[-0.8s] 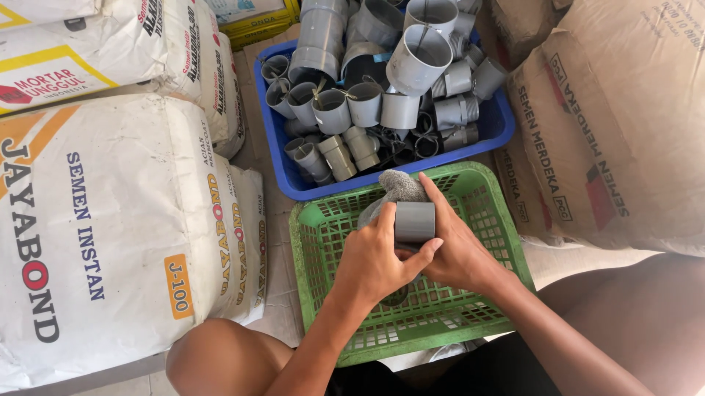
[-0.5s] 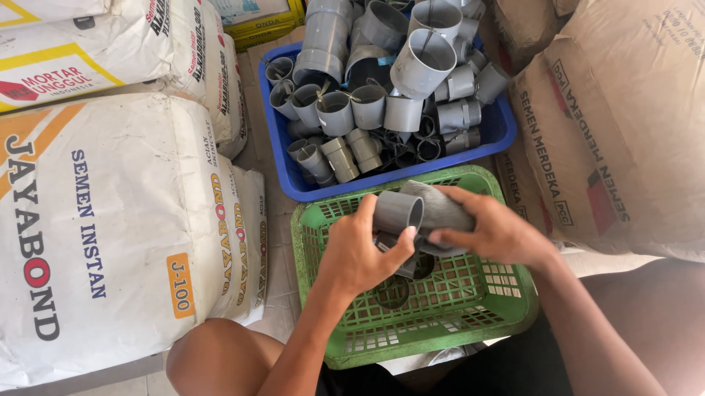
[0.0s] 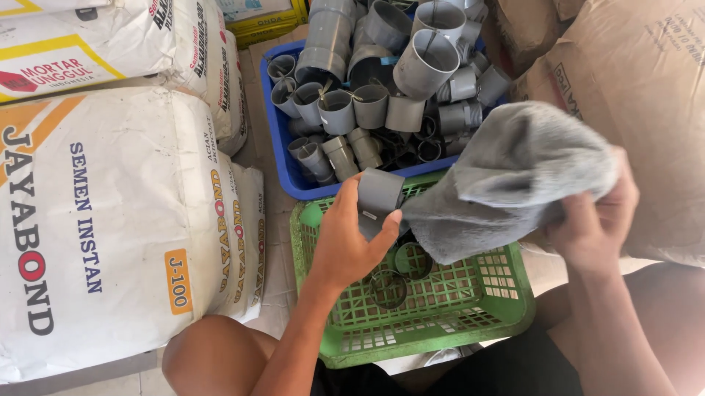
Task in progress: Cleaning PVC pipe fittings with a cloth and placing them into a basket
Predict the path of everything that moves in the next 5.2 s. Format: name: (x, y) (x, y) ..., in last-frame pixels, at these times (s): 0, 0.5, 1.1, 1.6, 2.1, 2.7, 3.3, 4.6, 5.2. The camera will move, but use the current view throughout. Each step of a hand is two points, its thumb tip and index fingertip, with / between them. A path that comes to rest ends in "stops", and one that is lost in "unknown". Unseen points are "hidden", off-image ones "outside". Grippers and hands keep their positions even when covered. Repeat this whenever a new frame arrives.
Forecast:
bunch of gray PVC pipe fittings: (380, 200) (394, 201) (389, 196) (397, 234) (407, 236) (402, 215) (351, 186) (418, 226) (397, 216)
gray cloth: (512, 176) (433, 217) (447, 235) (416, 221) (435, 214) (448, 222) (449, 230) (453, 280) (435, 243)
left hand: (395, 214)/(373, 180) (407, 225)/(390, 186) (400, 211)/(363, 179) (421, 239)/(414, 190) (431, 235)/(419, 175) (422, 232)/(403, 190) (367, 184)/(347, 167) (435, 242)/(417, 202) (410, 225)/(395, 193)
right hand: (568, 177)/(577, 169) (421, 241)/(430, 225) (444, 245)/(442, 236) (427, 247)/(418, 198) (431, 242)/(443, 179) (460, 233)/(455, 220) (475, 230)/(460, 239) (460, 255)/(430, 236) (440, 252)/(431, 215)

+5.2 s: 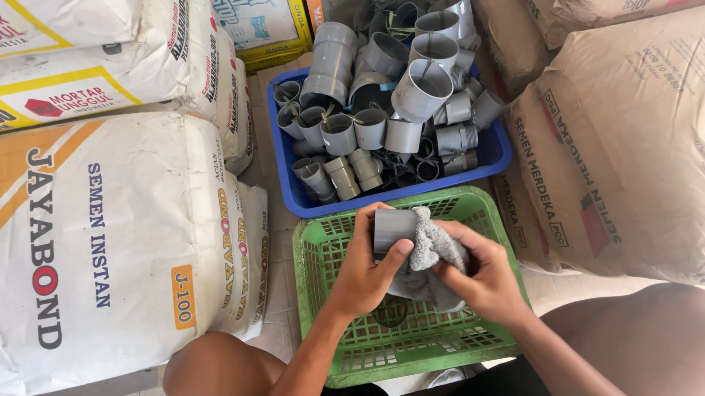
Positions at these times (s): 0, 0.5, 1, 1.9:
bunch of gray PVC pipe fittings: (394, 233) (409, 243) (424, 255) (413, 265)
gray cloth: (432, 260) (436, 293) (457, 231) (430, 248)
left hand: (406, 241)/(393, 210) (426, 257)/(411, 225) (444, 270)/(427, 228) (430, 264)/(412, 231)
right hand: (437, 268)/(428, 232) (439, 285)/(413, 254) (497, 240)/(470, 207) (425, 274)/(432, 215)

